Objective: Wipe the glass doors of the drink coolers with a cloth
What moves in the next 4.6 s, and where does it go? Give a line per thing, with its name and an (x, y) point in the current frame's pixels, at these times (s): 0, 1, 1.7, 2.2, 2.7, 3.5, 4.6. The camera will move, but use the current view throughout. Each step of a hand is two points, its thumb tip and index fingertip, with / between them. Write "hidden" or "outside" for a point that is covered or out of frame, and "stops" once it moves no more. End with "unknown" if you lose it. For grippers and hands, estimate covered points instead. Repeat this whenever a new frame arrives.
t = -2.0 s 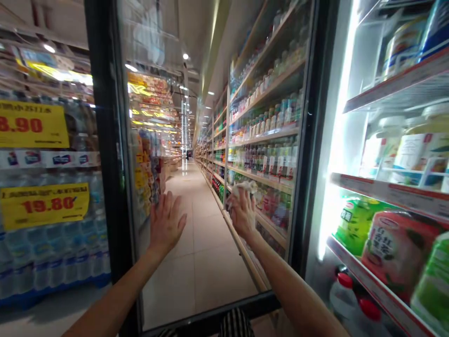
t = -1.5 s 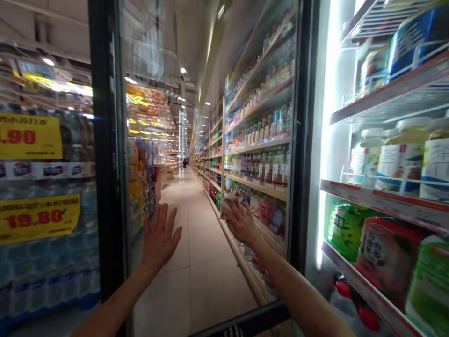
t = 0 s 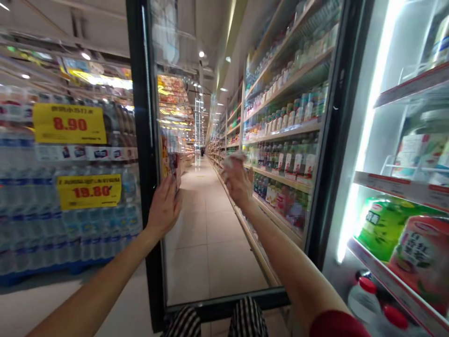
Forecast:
crumpled off-white cloth: (234, 164) (201, 149) (193, 142) (179, 128) (224, 161) (199, 135) (219, 168)
black-framed glass cooler door: (237, 140) (228, 150) (229, 148) (237, 141) (231, 146) (230, 154) (232, 146)
left hand: (179, 200)/(176, 181) (213, 167)/(207, 153) (204, 164)/(200, 146) (198, 157)/(197, 140) (218, 175)/(224, 163) (212, 164)/(213, 145) (220, 189)/(219, 165)
right hand: (229, 181)/(224, 167) (241, 194)/(241, 180) (242, 197)/(240, 182) (242, 196)/(241, 182) (243, 197)/(242, 183) (249, 197)/(248, 183) (227, 194)/(224, 178)

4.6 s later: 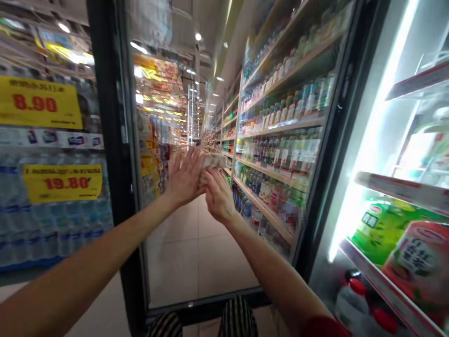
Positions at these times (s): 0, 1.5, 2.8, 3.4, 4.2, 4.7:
crumpled off-white cloth: (211, 165) (225, 180) (203, 150) (196, 133) (239, 186) (284, 188)
black-framed glass cooler door: (228, 140) (232, 136) (235, 126) (237, 134) (233, 135) (233, 137)
left hand: (212, 188)/(211, 162) (197, 193)/(191, 170) (174, 172)/(166, 150) (153, 163)/(148, 138) (195, 205)/(196, 185) (204, 214)/(202, 194)
right hand: (219, 195)/(217, 177) (233, 197)/(226, 182) (219, 170)/(209, 152) (196, 156)/(182, 137) (240, 199)/(236, 183) (259, 203)/(264, 188)

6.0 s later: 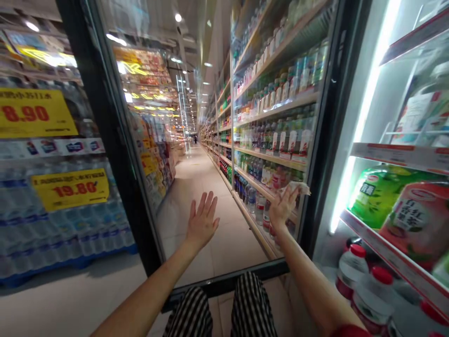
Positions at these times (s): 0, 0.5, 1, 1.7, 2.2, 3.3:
crumpled off-white cloth: (295, 190) (282, 190) (236, 202) (215, 170) (203, 204) (290, 168)
right hand: (271, 199)/(281, 186) (262, 204)/(268, 190) (239, 216)/(234, 204) (212, 200)/(205, 185) (212, 215)/(198, 205) (271, 183)/(278, 170)

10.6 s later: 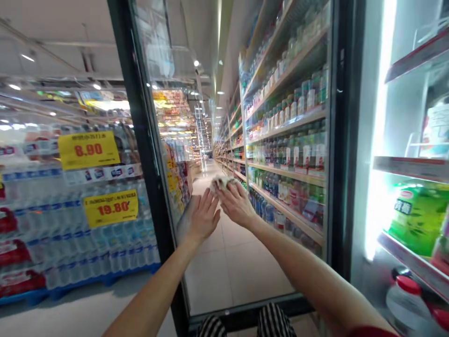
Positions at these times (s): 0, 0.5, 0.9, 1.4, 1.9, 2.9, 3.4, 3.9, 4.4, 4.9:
crumpled off-white cloth: (224, 184) (248, 184) (261, 196) (317, 203) (291, 215) (199, 238) (205, 211) (248, 207) (270, 220) (287, 204)
black-framed glass cooler door: (242, 142) (241, 147) (240, 146) (239, 147) (239, 149) (242, 153) (242, 151) (240, 147) (238, 147) (236, 146)
left hand: (218, 209)/(221, 194) (216, 215)/(218, 199) (216, 224)/(218, 207) (216, 232)/(216, 215) (220, 237)/(217, 219) (186, 251)/(181, 232) (189, 249)/(183, 229) (213, 247)/(214, 228) (226, 233)/(227, 217) (231, 225)/(235, 210)
right hand: (225, 199)/(218, 189) (248, 192)/(242, 182) (255, 208)/(248, 198) (295, 211)/(305, 199) (276, 231)/(278, 217) (206, 248)/(193, 244) (206, 235)/(197, 224) (246, 229)/(241, 215) (268, 232)/(263, 217) (283, 214)/(279, 200)

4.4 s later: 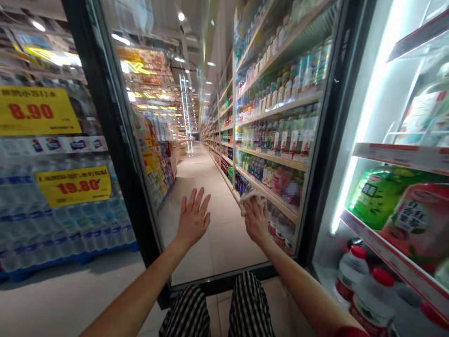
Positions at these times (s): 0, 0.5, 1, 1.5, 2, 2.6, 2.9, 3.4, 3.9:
crumpled off-white cloth: (253, 201) (270, 187) (281, 132) (300, 103) (229, 98) (223, 107) (160, 66) (205, 144) (211, 146)
black-framed glass cooler door: (224, 124) (223, 121) (224, 102) (226, 95) (226, 93) (227, 103) (229, 104) (230, 107) (231, 111)
left hand: (207, 213)/(210, 197) (214, 205)/(218, 191) (193, 153)/(194, 133) (174, 148)/(174, 127) (242, 118)/(235, 98) (214, 121)/(220, 107) (178, 106)/(179, 82) (188, 152)/(199, 143) (196, 155)/(209, 148)
right hand: (250, 213)/(246, 199) (266, 196)/(263, 183) (269, 147)/(270, 131) (278, 111)/(289, 95) (246, 138)/(251, 114) (252, 145)/(254, 128) stops

